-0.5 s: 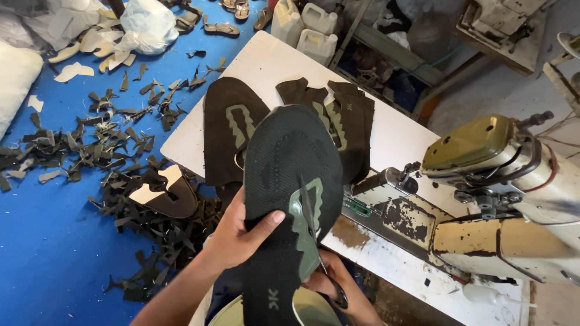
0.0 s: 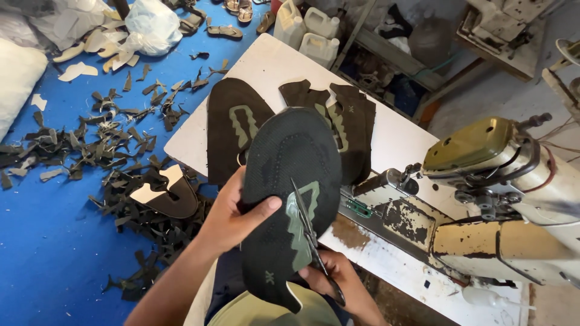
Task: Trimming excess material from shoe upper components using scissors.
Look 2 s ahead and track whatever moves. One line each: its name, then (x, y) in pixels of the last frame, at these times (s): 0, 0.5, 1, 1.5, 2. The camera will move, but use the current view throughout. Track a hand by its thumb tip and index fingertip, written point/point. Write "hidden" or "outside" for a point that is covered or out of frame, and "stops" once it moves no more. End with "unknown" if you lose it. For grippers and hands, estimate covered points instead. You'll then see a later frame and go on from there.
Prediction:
black shoe upper with green trim: (288, 199) (287, 199) (293, 201) (304, 202) (297, 195)
black-handled metal scissors: (313, 243) (314, 238) (318, 226) (327, 225) (325, 202)
left hand: (276, 202)/(277, 172) (273, 193)/(270, 165) (288, 202)/(285, 167) (287, 207)/(288, 177) (281, 186)/(283, 143)
right hand: (305, 271)/(305, 274) (313, 271)/(302, 248) (318, 260)/(302, 244) (337, 260)/(324, 230) (340, 228)/(330, 212)

